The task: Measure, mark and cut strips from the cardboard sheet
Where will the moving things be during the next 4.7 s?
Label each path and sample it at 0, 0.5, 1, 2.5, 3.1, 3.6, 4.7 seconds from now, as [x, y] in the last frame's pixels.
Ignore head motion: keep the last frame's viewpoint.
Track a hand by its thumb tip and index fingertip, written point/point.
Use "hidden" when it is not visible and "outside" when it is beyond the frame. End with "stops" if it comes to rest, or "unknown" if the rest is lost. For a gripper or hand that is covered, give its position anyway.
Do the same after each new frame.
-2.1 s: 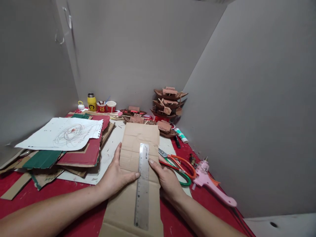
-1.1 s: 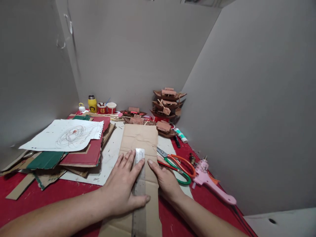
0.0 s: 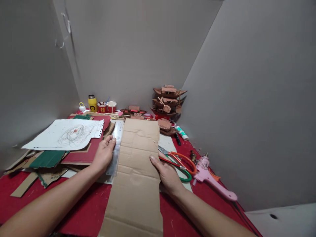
large brown cardboard sheet: [137, 169] [136, 169] [136, 170] [135, 169] [145, 155] [161, 141] [153, 170]
clear plastic ruler: [116, 147] [115, 146] [114, 144] [112, 147] [105, 147] [118, 145] [96, 139]
red pencil: [169, 162] [169, 162] [169, 163] [167, 165] [183, 160] [211, 159] [168, 137]
left hand: [120, 138]/[120, 139] [120, 136]/[118, 137] [119, 135]/[118, 135] [118, 137]/[115, 139] [116, 137]/[112, 134] [128, 151]/[126, 139] [100, 129]/[103, 130]
right hand: [151, 155]/[148, 145] [151, 156]/[146, 147] [150, 157]/[145, 149] [149, 159]/[146, 148] [163, 147]/[159, 138] [194, 135]/[190, 130] [153, 136]/[154, 137]

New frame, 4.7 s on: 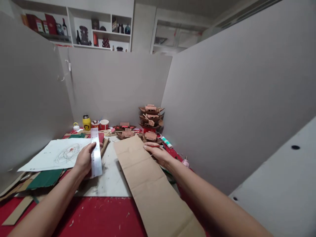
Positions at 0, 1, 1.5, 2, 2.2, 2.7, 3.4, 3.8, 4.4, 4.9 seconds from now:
large brown cardboard sheet: [147, 179] [135, 200] [134, 207] [133, 214] [133, 215] [134, 203] stops
clear plastic ruler: [96, 152] [119, 157] [143, 167] [149, 171] [136, 166] [134, 165] [134, 163] [118, 153] [120, 160] [135, 161]
red pencil: [154, 146] [151, 173] [171, 199] [189, 204] [165, 181] [155, 171] [163, 158] [160, 184] [170, 224] [180, 174]
left hand: [99, 144]/[101, 145] [116, 156]/[120, 154] [135, 202]/[134, 178] outside/[135, 199] [134, 236]/[137, 198] [137, 232]/[136, 197] [133, 167]/[130, 170] [122, 157]/[117, 158] [122, 164]/[121, 164] [136, 170]/[137, 172]
right hand: [143, 147]/[144, 147] [142, 169]/[143, 153] [157, 185]/[153, 173] [165, 185]/[162, 173] [150, 178]/[147, 166] [146, 171]/[143, 164] [153, 164]/[150, 153] [148, 182]/[142, 176] [148, 216]/[142, 199] [156, 164]/[156, 165]

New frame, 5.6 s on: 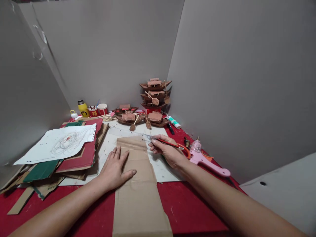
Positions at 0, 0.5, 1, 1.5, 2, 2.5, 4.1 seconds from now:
large brown cardboard sheet: [136, 181] [136, 191] [135, 192] [138, 186] [63, 172] [61, 132] [47, 147]
clear plastic ruler: [137, 136] [130, 136] [132, 133] [131, 136] [126, 146] [126, 151] [126, 151]
red pencil: [166, 142] [169, 147] [172, 148] [168, 150] [154, 151] [123, 155] [123, 155]
orange and green scissors: [173, 146] [173, 146] [173, 146] [173, 146] [173, 146] [168, 148] [120, 183]
left hand: [133, 171]/[127, 151] [149, 202]/[143, 165] [131, 172]/[126, 155] [136, 180]/[137, 178] [34, 205]/[36, 189] [84, 141]/[83, 139] [71, 140]/[78, 136]
right hand: [150, 141]/[151, 140] [153, 144]/[152, 141] [155, 143]/[154, 140] [154, 144]/[154, 142] [147, 151]/[145, 149] [153, 152]/[152, 145] [120, 184]/[118, 176]

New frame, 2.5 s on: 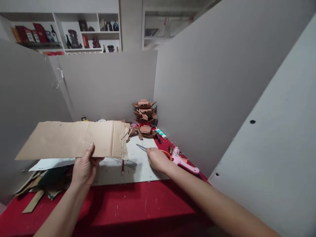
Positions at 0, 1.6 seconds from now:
large brown cardboard sheet: [77, 140] [50, 155]
orange and green scissors: [154, 152] [118, 169]
left hand: [95, 144]/[94, 143] [88, 144]/[90, 142]
right hand: [144, 158]/[144, 152] [118, 173]/[116, 172]

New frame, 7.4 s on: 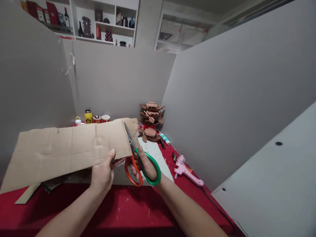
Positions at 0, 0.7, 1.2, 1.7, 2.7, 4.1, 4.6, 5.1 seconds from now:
large brown cardboard sheet: hidden [73, 153] [77, 147] [73, 150] hidden [80, 159] [81, 154] [88, 159]
orange and green scissors: [138, 159] [140, 162] [141, 161] [143, 161] [143, 158] [139, 163] [145, 168] [152, 170]
right hand: [139, 146]/[131, 166] [141, 148]/[129, 168] [142, 144]/[134, 166] [142, 147]/[136, 169] [141, 146]/[136, 168] [126, 158]/[122, 158] [138, 166]/[130, 167] [147, 161]/[145, 177]

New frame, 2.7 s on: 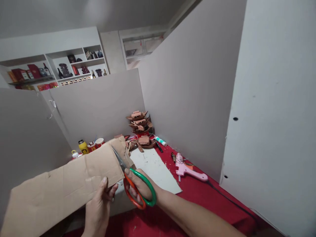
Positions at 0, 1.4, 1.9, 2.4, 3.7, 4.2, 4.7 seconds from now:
large brown cardboard sheet: hidden [65, 205] [61, 202] [70, 203] [150, 138] [155, 138] [147, 143]
orange and green scissors: [131, 179] [132, 184] [134, 189] [143, 189] [187, 143] [186, 150] [179, 150]
small cardboard strip: hidden hidden [133, 166] [133, 166] [166, 188] [163, 191] [104, 166]
right hand: [125, 167]/[129, 191] [117, 184]/[115, 185] [123, 191]/[121, 193] [135, 181]/[141, 198] [170, 146]/[171, 146] [168, 151]/[171, 154] [164, 151]/[165, 151]

